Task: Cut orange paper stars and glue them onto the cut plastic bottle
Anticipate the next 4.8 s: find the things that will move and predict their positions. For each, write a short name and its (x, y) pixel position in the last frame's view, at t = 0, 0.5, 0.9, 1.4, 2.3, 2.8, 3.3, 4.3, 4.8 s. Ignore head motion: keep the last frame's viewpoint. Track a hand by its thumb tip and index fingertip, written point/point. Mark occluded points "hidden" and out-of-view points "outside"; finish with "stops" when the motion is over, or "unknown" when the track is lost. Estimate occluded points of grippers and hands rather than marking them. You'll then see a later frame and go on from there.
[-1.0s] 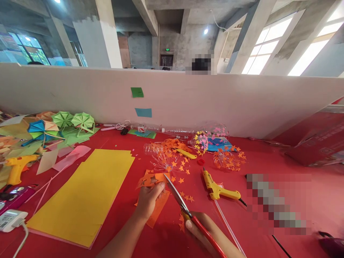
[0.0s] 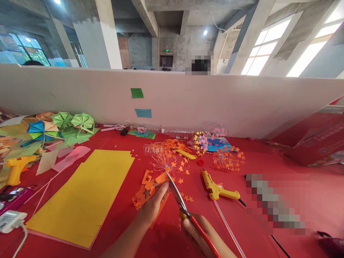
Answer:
orange paper piece with star cutouts: (150, 188) (151, 188) (157, 173) (157, 170) (160, 174) (161, 172) (160, 171) (163, 171) (160, 173)
left hand: (169, 182)/(163, 197) (166, 181)/(162, 197) (160, 176)/(160, 187) (161, 178)/(161, 187) (161, 179)/(160, 186) (160, 179)/(159, 186) (159, 177)/(158, 184) (160, 177)/(158, 187) (161, 179)/(162, 186)
right hand: (183, 221)/(186, 236) (180, 217)/(192, 235) (181, 216)/(195, 234) (180, 218)/(191, 235) (181, 222)/(191, 238) (180, 226)/(193, 238) (179, 226)/(195, 236) stops

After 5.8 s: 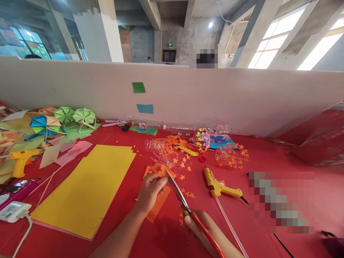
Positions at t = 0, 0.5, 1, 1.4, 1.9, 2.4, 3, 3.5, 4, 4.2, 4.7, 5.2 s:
orange paper piece with star cutouts: (162, 171) (162, 170) (164, 165) (166, 166) (166, 167) (166, 167) (169, 167) (170, 171) stops
left hand: (166, 178)/(165, 187) (166, 177)/(165, 186) (160, 171)/(159, 181) (159, 170)/(158, 178) (159, 171)/(158, 180) (159, 171)/(158, 179) (162, 172)/(162, 181) stops
right hand: (183, 218)/(191, 234) (181, 221)/(193, 235) (181, 217)/(197, 229) (181, 222)/(197, 230) (183, 220)/(196, 232) (179, 222)/(195, 231) (178, 219)/(195, 228) (182, 224)/(194, 234) stops

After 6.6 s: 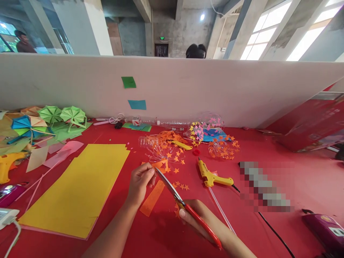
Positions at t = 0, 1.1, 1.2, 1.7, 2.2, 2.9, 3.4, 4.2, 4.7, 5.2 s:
orange paper piece with star cutouts: (161, 165) (159, 163) (159, 163) (161, 164) (161, 164) (161, 165) (164, 166) (166, 177) stops

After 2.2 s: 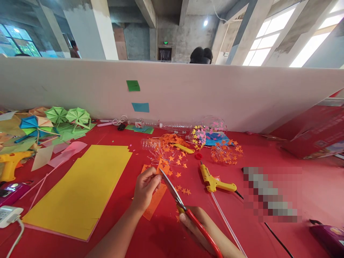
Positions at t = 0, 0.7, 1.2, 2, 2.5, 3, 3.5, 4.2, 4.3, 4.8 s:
orange paper piece with star cutouts: (163, 167) (164, 168) (167, 169) (169, 181) (169, 181) (167, 180) (166, 180) (169, 175) (169, 175) (167, 172)
left hand: (160, 175)/(156, 186) (157, 173)/(155, 182) (158, 171)/(159, 178) (156, 173)/(154, 182) (157, 173)/(154, 182) (155, 171)/(153, 182) (155, 171)/(152, 182) (155, 171)/(153, 180) (156, 172)/(155, 181) (158, 175)/(154, 185)
right hand: (175, 215)/(191, 228) (177, 215)/(190, 226) (174, 214)/(189, 224) (180, 218)/(191, 230) (176, 218)/(191, 228) (175, 219)/(192, 227) (176, 218)/(192, 227) (178, 218)/(192, 228) (180, 218)/(191, 231) (182, 222)/(191, 232)

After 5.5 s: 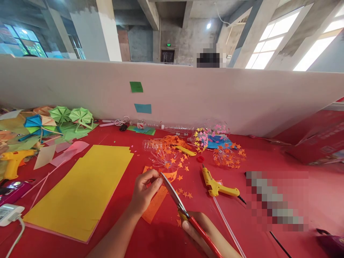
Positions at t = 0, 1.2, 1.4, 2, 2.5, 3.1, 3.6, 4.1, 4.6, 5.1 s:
red and yellow handled scissors: (187, 215) (211, 190) (201, 196) (211, 191) (209, 193) (209, 191) (209, 190) (206, 191) (199, 197) (198, 199)
orange paper piece with star cutouts: (169, 176) (178, 194) (182, 203) (187, 197) (180, 197) (142, 176) stops
plain orange paper strip: (155, 204) (155, 204) (155, 204) (155, 204) (155, 204) (155, 204) (163, 192) (164, 194) (183, 202) (189, 207)
left hand: (161, 178)/(157, 188) (172, 192)/(168, 195) (179, 197)/(176, 201) (185, 214)/(183, 218) (187, 198)/(181, 202) (143, 175)/(142, 175) (154, 202)/(159, 199) (154, 203)/(159, 202) (173, 211)/(176, 215) (184, 206)/(184, 201)
right hand: (181, 219)/(192, 234) (194, 195)/(199, 204) (190, 204)/(198, 208) (195, 200)/(204, 205) (192, 198)/(200, 208) (194, 194)/(205, 210) (193, 194)/(203, 207) (192, 196)/(203, 210) (188, 198)/(194, 208) unknown

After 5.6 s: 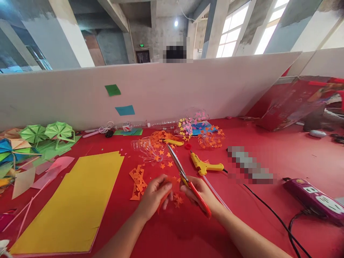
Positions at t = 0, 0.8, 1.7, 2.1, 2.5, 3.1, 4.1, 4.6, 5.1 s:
red and yellow handled scissors: (187, 182) (180, 193) (181, 194) (181, 194) (181, 193) (176, 196) stops
plain orange paper strip: (170, 188) (140, 169) (141, 169) (154, 164) (130, 180) (125, 186) (119, 173) stops
left hand: (172, 182)/(172, 190) (149, 170)/(150, 178) (149, 170)/(151, 177) (156, 169)/(158, 172) (151, 174)/(155, 188) (149, 173)/(154, 190) (146, 171)/(149, 179) (147, 172)/(147, 183) (147, 171)/(147, 182)
right hand: (177, 189)/(187, 194) (173, 202)/(184, 209) (173, 201)/(185, 210) unknown

